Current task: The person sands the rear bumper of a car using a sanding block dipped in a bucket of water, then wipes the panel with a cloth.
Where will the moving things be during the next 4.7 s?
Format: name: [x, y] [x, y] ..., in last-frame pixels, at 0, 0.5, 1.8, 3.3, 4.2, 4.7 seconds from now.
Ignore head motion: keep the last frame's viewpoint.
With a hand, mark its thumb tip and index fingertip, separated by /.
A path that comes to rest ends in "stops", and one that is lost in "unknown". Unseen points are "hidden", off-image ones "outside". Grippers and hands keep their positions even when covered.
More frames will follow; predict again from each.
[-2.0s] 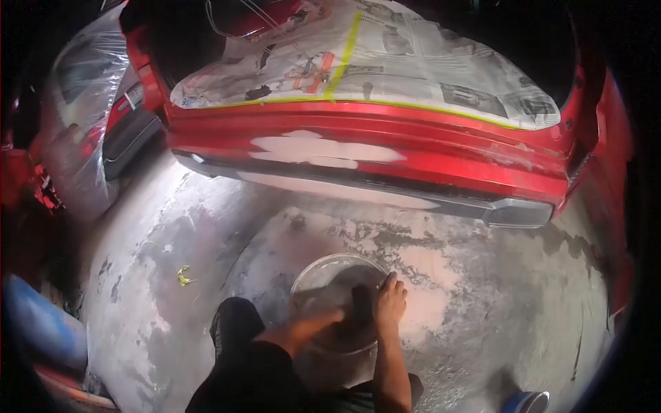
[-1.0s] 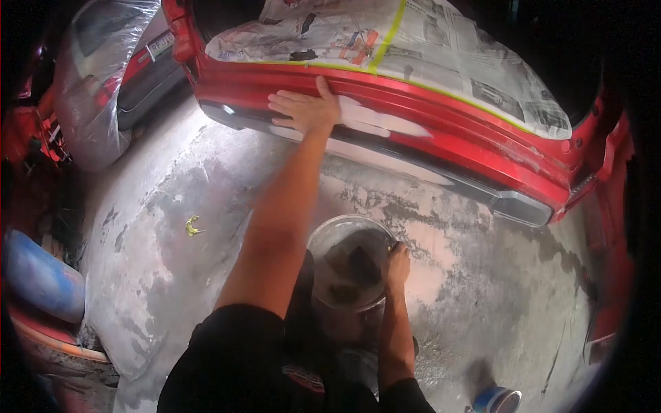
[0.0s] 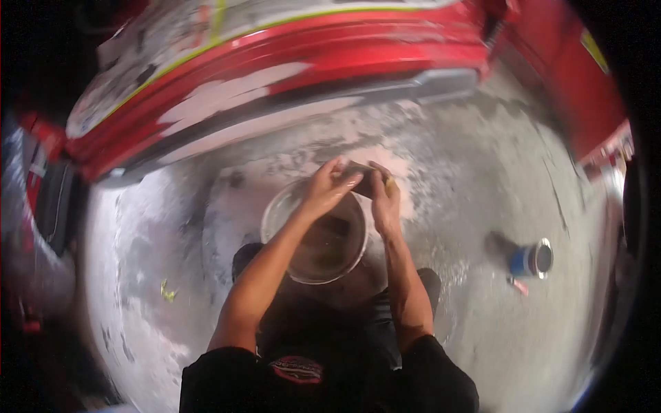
dark sanding block: [360, 179] [333, 191] [285, 68] [327, 51] [383, 47] [349, 52]
left hand: [356, 175]/[347, 158] [321, 220]/[323, 210] [185, 141]/[184, 92] [187, 139]/[181, 87] [188, 138]/[179, 86] unknown
right hand: [374, 173]/[369, 167] [331, 193]/[327, 197] [285, 82]/[276, 67] [315, 52]/[323, 53] [363, 45]/[366, 46] [337, 58]/[342, 50]

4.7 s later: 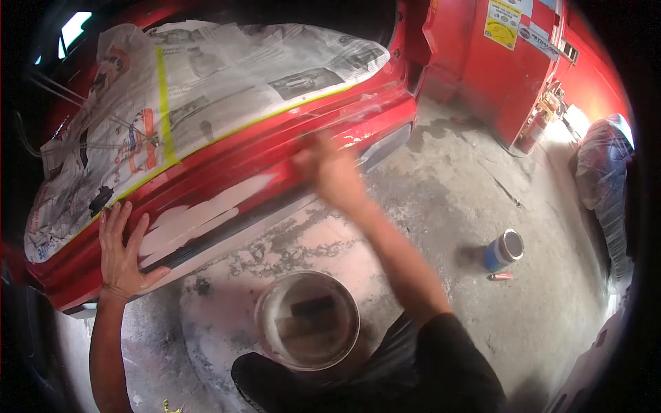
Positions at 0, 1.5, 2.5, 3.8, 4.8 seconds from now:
dark sanding block: [310, 153] [349, 145] [268, 174] [331, 137] [304, 328]
right hand: [300, 162]/[302, 152] [337, 162]/[337, 146] [259, 170]/[264, 175] [319, 130]/[311, 134] [290, 325]/[287, 315]

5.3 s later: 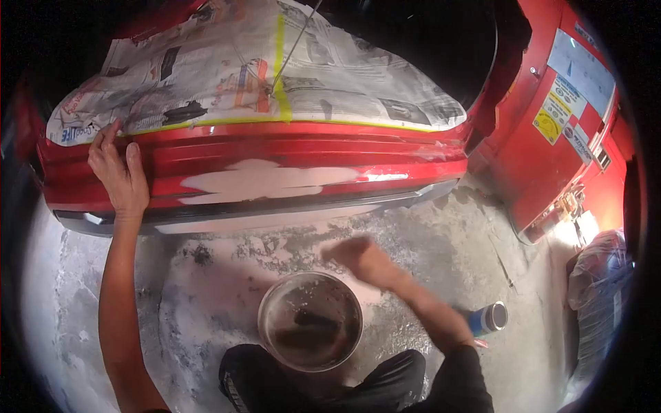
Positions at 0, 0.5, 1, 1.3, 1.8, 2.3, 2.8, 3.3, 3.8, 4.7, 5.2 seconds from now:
dark sanding block: [339, 253] [406, 164] [405, 165] [336, 162] [395, 163] [426, 163] [360, 168] [388, 178] [402, 177] [390, 168] [387, 171]
left hand: [130, 143]/[118, 121] [133, 144]/[121, 121] [133, 141]/[125, 120] [135, 143]/[127, 121] [134, 142]/[129, 120] [137, 141]/[129, 120] [144, 142]/[135, 119] [149, 141]/[137, 119] [145, 145]/[135, 123] [149, 144]/[138, 122] [151, 146]/[139, 123]
right hand: [336, 266]/[328, 258] [405, 172]/[396, 155] [394, 164]/[387, 158] [329, 178]/[325, 165] [392, 168]/[389, 162] [413, 165]/[410, 159] [337, 176]/[336, 170] [360, 153]/[381, 150] [378, 144]/[400, 151] [371, 141]/[395, 148] [341, 138]/[372, 147]

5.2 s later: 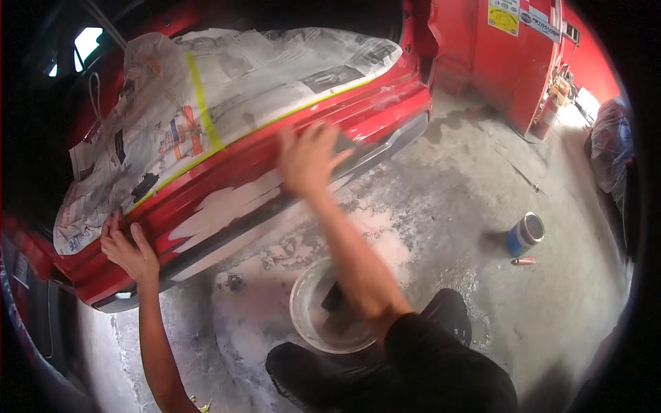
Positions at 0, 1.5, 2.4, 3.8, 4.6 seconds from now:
dark sanding block: [333, 144] [358, 271] [356, 273] [343, 297] [331, 279]
yellow cloth: hidden hidden hidden [237, 185] [149, 242]
left hand: [133, 224]/[116, 211] [344, 311]/[345, 310] [369, 323]/[370, 322] [237, 201]/[245, 175] [154, 250]/[148, 229]
right hand: [273, 138]/[310, 129] [358, 275]/[355, 261] [356, 279]/[353, 267] [347, 300]/[347, 300] [328, 270]/[326, 277]

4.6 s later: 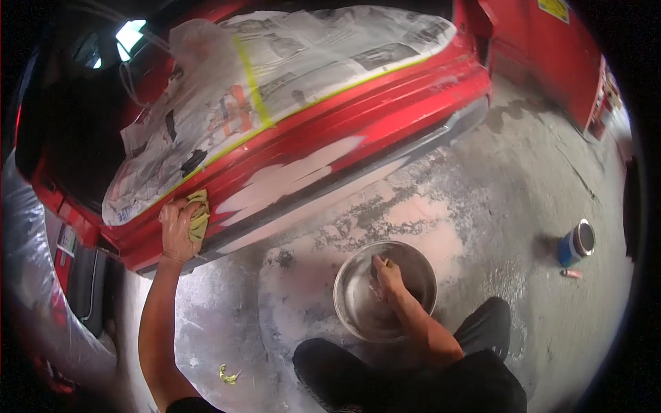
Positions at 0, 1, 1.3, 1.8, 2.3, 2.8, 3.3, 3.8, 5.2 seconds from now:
dark sanding block: [379, 265] [302, 121] [373, 88] [370, 89] [408, 74] [432, 68] [364, 88] [418, 71] [345, 103]
right hand: [377, 255]/[374, 262] [282, 117]/[327, 113] [347, 76]/[384, 85] [351, 80]/[385, 88] [405, 66]/[413, 78] [427, 56]/[427, 66] [335, 88]/[373, 91] [402, 66]/[419, 73] [316, 100]/[353, 100]

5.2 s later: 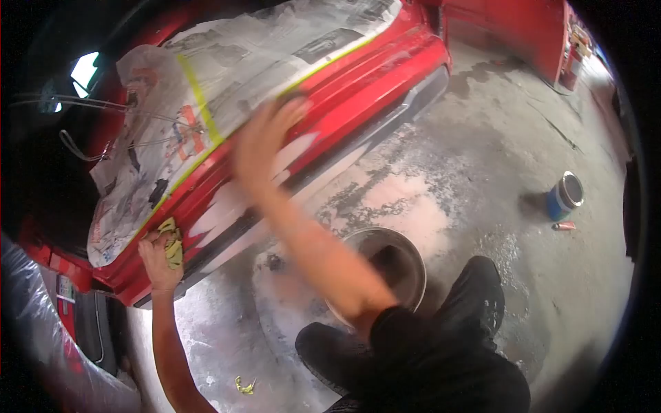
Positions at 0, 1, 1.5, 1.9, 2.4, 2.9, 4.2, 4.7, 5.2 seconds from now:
dark sanding block: [290, 103] [380, 80] [372, 87] [373, 86] [365, 89] [372, 69] [428, 36] [397, 35] [377, 45]
yellow cloth: [170, 242] [171, 243] [171, 244] [171, 245] [174, 241] [192, 220] stops
left hand: [176, 250]/[166, 233] [177, 251]/[163, 232] [178, 253]/[163, 234] [181, 254]/[163, 235] [188, 254]/[166, 234] [203, 231]/[184, 212] stops
right hand: [260, 107]/[298, 99] [368, 96]/[366, 77] [366, 90]/[361, 80] [369, 95]/[364, 86] [364, 104]/[360, 93] [347, 74]/[369, 60] [415, 36]/[422, 33] [385, 30]/[392, 38] [356, 42]/[380, 44]

